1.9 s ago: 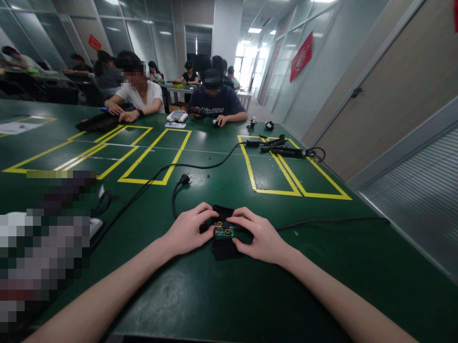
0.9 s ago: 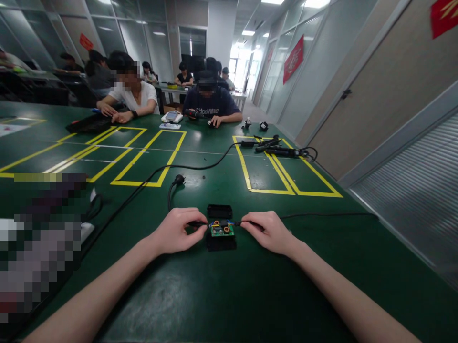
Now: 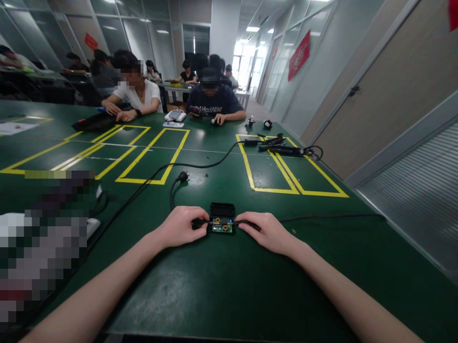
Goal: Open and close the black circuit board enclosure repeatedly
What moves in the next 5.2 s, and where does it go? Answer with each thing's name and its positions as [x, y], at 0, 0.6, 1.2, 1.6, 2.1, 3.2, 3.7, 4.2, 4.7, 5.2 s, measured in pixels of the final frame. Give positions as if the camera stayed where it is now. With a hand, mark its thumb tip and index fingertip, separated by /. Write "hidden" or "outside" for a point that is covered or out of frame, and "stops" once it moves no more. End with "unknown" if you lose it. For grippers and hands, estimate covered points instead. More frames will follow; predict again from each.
black enclosure lid: [223, 209] [223, 209] [223, 209] [223, 213] [223, 216] [222, 232] [226, 228] [226, 229] [218, 227] [223, 229]
left hand: [204, 225]/[207, 226] [205, 226]/[207, 229] [209, 218]/[208, 227] [208, 215]/[212, 217] [210, 218]/[212, 211] [215, 246]/[214, 231] [221, 236]/[217, 229] [224, 237]/[224, 223] [226, 229]/[224, 230] [227, 240]/[223, 229]
right hand: [239, 225]/[233, 225] [237, 226]/[233, 227] [237, 225]/[231, 225] [236, 218]/[228, 219] [235, 221]/[228, 202] [230, 248]/[227, 233] [230, 237]/[227, 226] [227, 238]/[225, 227] [234, 241]/[219, 234] [230, 238]/[225, 228]

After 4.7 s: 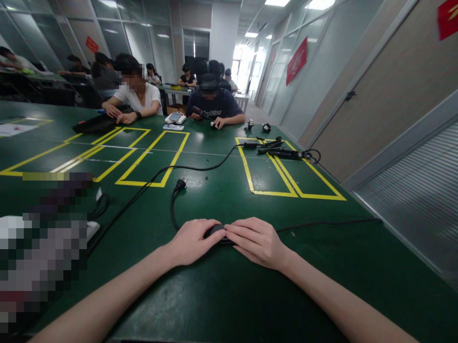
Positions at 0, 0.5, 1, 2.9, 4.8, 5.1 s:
green circuit board wired to a power cord: hidden hidden hidden hidden [311, 194] [261, 207]
black enclosure lid: [218, 230] [224, 232] [225, 232] hidden [301, 191] [254, 200]
black enclosure base: [224, 242] [224, 239] [228, 240] hidden [302, 197] [252, 212]
left hand: [226, 232]/[224, 233] [228, 243]/[223, 232] [226, 239]/[221, 234] [222, 237]/[232, 228] [224, 242]/[232, 239] [224, 239]/[232, 235]
right hand: [234, 244]/[220, 237] [231, 241]/[225, 231] [229, 243]/[218, 227] unknown

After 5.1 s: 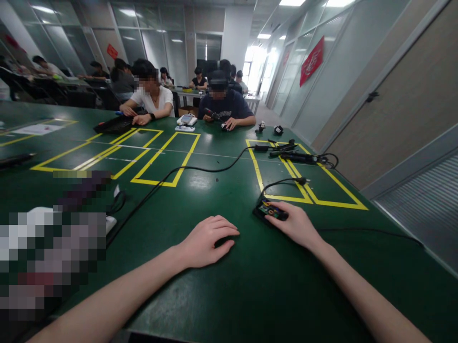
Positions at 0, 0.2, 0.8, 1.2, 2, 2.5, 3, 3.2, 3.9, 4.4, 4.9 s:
green circuit board wired to a power cord: [272, 211] [243, 245] [242, 245] [236, 243] [232, 235] [231, 230] [231, 229] [234, 229] [236, 242] [233, 234] [233, 232]
black enclosure lid: [265, 204] [238, 231] [238, 228] [236, 223] [233, 218] stops
black enclosure base: [263, 215] [243, 260] [244, 270] [237, 267] [235, 252] [236, 249] [236, 248] [236, 248] [236, 248] [234, 242] [234, 240]
left hand: [234, 242]/[242, 238] [239, 256]/[239, 242] [234, 259]/[236, 237] [235, 254]/[237, 233] [223, 232]/[228, 228] [222, 227]/[226, 223] [222, 226]/[228, 224] [223, 226]/[227, 225] [217, 239]/[222, 242] [217, 233]/[222, 234] [220, 229]/[217, 237]
right hand: [266, 216]/[264, 206] [245, 252]/[236, 239] [243, 250]/[237, 242] [240, 253]/[233, 231] [243, 242]/[230, 230] [248, 246]/[243, 231] [243, 235]/[241, 235] [246, 231]/[244, 228] [255, 238]/[254, 241] [251, 236]/[246, 237] [250, 234]/[244, 235]

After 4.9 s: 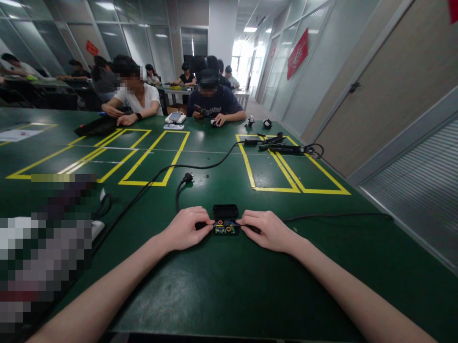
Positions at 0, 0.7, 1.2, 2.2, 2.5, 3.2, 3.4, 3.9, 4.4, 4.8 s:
black enclosure lid: [225, 211] [224, 207] [225, 215] [226, 217] [226, 220] [227, 226] [226, 226] [227, 228] [225, 229] [228, 226]
left hand: [212, 225]/[210, 233] [212, 214]/[216, 211] [221, 244]/[221, 220] [218, 240]/[224, 211] [218, 241]/[222, 215] [221, 233]/[223, 223] [222, 232]/[222, 223] [224, 235]/[223, 227] [226, 229]/[225, 228] [227, 234]/[226, 225]
right hand: [242, 227]/[237, 229] [241, 215]/[235, 204] [238, 220]/[235, 220] [237, 222]/[232, 213] [237, 224]/[230, 220] [235, 235]/[228, 225] [233, 233]/[227, 224] [231, 233]/[226, 225] [234, 233]/[227, 233] [232, 234]/[230, 226]

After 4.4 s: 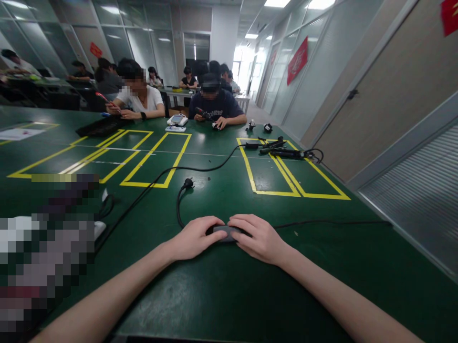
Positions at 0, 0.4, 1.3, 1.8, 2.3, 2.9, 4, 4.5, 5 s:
green circuit board wired to a power cord: hidden hidden hidden hidden hidden hidden [312, 191] [324, 190] [316, 192]
black enclosure lid: [225, 232] [229, 229] [230, 233] [231, 231] [270, 191] [313, 188] [323, 191] [316, 187] [309, 189]
black enclosure base: [226, 241] [230, 237] [232, 242] [234, 240] [268, 196] [310, 193] [318, 200] [313, 192] [307, 195]
left hand: [227, 232]/[226, 231] [228, 237]/[226, 228] [230, 237]/[222, 232] [230, 239]/[222, 231] [221, 227]/[229, 216] [224, 234]/[230, 229] [225, 237]/[229, 236] [226, 238]/[229, 239] [226, 239]/[228, 241]
right hand: [235, 236]/[228, 236] [233, 237]/[231, 229] [231, 247]/[227, 225] [233, 250]/[225, 222] [270, 199]/[267, 185] [307, 190]/[311, 187] [329, 191]/[327, 193] [315, 190]/[323, 182] [308, 194]/[314, 192]

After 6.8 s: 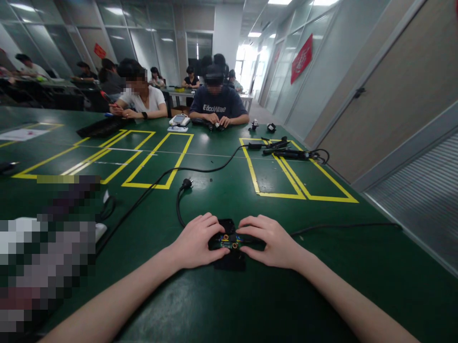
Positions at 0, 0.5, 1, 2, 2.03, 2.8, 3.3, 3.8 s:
green circuit board wired to a power cord: [230, 241] [230, 239] [226, 232] [224, 232] [224, 231] [225, 231] [226, 244] [226, 234]
black enclosure lid: [227, 225] [230, 223] [226, 217] stops
black enclosure base: [230, 262] [230, 257] [226, 249] [224, 249] [224, 248] [228, 247] [228, 247] [229, 240]
left hand: [226, 252]/[223, 238] [227, 246]/[230, 232] [223, 238]/[229, 226] [210, 230]/[212, 233] [210, 230]/[212, 233] [209, 228]/[210, 230] [208, 240]/[210, 243] [211, 233]/[214, 234]
right hand: [242, 246]/[238, 238] [247, 240]/[250, 244] [242, 235]/[240, 232] [232, 241]/[229, 227] [232, 240]/[229, 227] [243, 225]/[259, 241] [242, 237]/[257, 250] [244, 230]/[238, 234]

